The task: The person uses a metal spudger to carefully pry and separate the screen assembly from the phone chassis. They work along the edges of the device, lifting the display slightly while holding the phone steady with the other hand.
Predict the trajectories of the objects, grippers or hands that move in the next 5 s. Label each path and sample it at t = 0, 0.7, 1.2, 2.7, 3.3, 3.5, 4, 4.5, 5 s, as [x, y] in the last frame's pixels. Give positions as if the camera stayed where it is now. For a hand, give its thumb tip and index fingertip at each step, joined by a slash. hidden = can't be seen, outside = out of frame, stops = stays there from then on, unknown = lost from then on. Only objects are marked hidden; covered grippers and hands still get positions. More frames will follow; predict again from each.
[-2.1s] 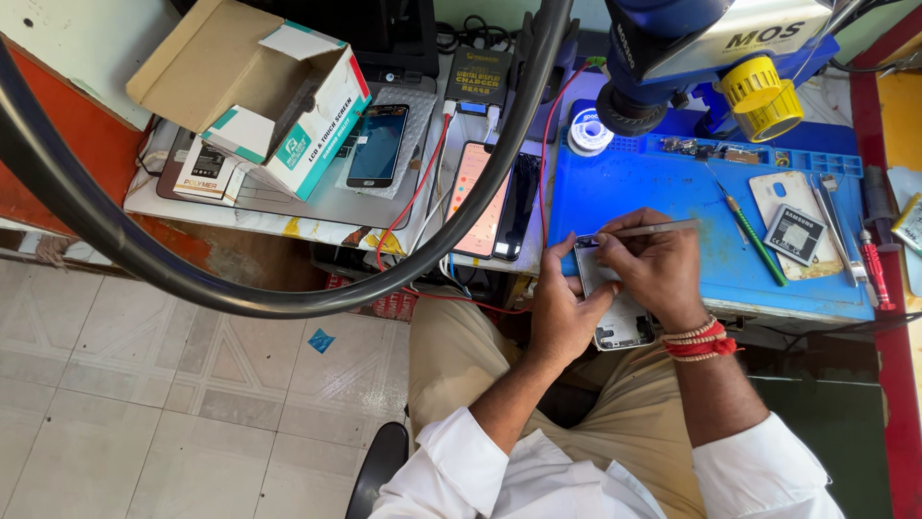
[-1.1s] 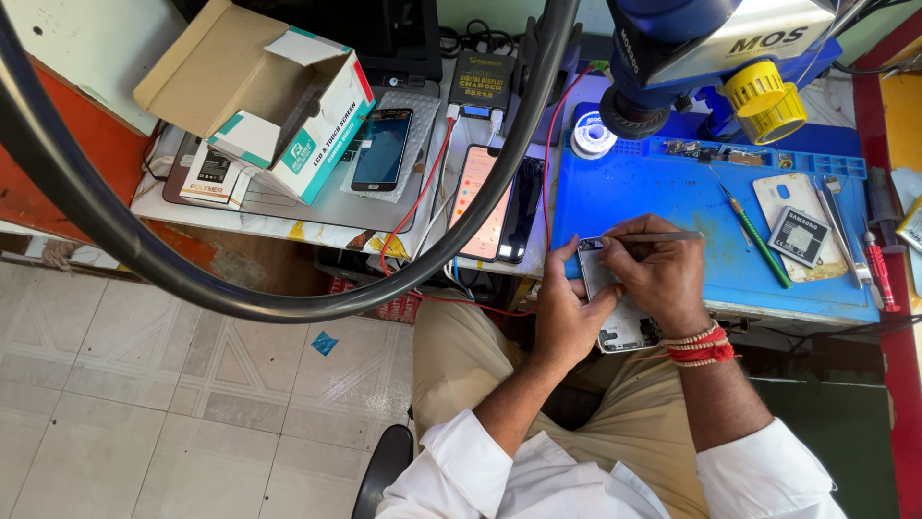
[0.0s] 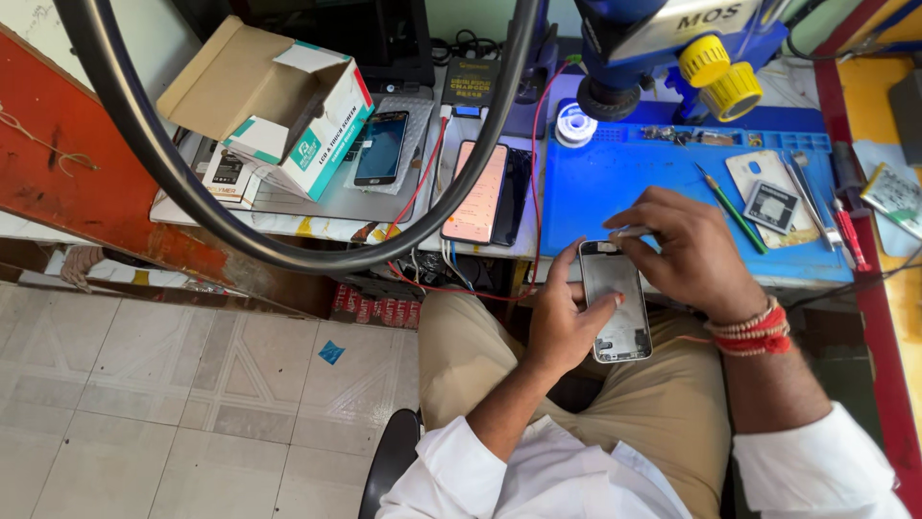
silver phone chassis: [615, 300] [632, 392] [636, 393] [596, 263] [597, 276] [601, 277] [612, 279] [611, 274] [613, 264]
thin metal spudger: [628, 232] [602, 345] [659, 308] [748, 234] [712, 311] [722, 315] [715, 317] [721, 317] [737, 316]
left hand: [617, 299]/[582, 239] [631, 376]/[611, 309] [633, 383]/[613, 317] [635, 278]/[633, 273] [636, 292]/[618, 252] [640, 292]/[634, 266] [649, 291]/[648, 290] [651, 289]/[655, 285] [651, 287]/[657, 284]
right hand: [630, 238]/[617, 225] [620, 336]/[624, 313] [665, 301]/[669, 290] [719, 246]/[715, 241] [679, 291]/[688, 282] [684, 293]/[691, 284] [680, 294]/[692, 291] [678, 286]/[690, 281] [694, 291]/[703, 288]

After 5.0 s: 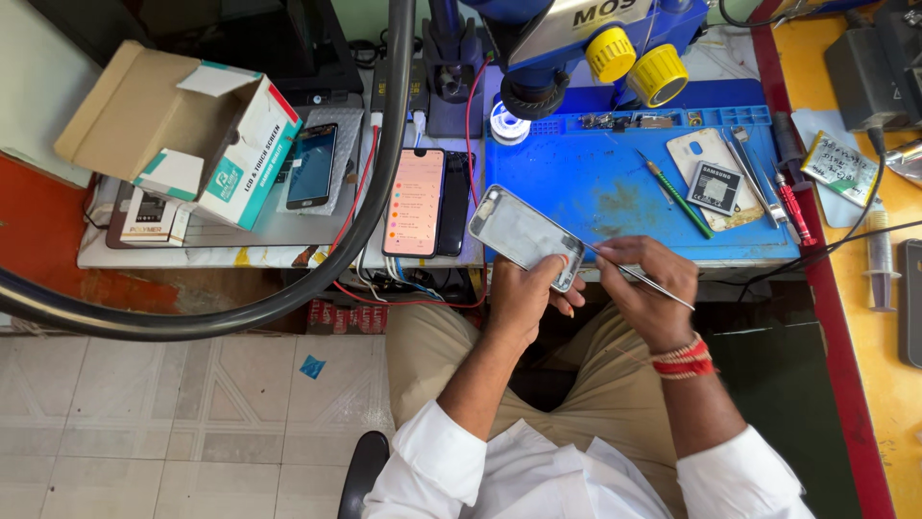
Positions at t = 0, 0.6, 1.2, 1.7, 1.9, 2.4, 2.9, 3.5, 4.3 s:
silver phone chassis: [527, 238] [546, 250] [552, 242] [562, 242] [565, 241] [571, 241] [575, 242] stops
thin metal spudger: [641, 277] [654, 295] [674, 282] [637, 256] [630, 253] [624, 262] [643, 267] [660, 265] [628, 272]
left hand: [563, 257]/[571, 253] [548, 260]/[509, 233] [560, 248]/[499, 195] [574, 261]/[501, 196] [578, 256]/[505, 190] [583, 257]/[514, 189] [584, 259]/[518, 189] [584, 260]/[520, 192] [590, 262]/[525, 197]
right hand: [602, 257]/[608, 253] [621, 274]/[628, 272] [635, 265]/[640, 260] [620, 261]/[629, 250] [619, 261]/[629, 254] [623, 272]/[636, 265] [632, 273]/[641, 266] [643, 261]/[643, 261] [634, 261]/[646, 262]

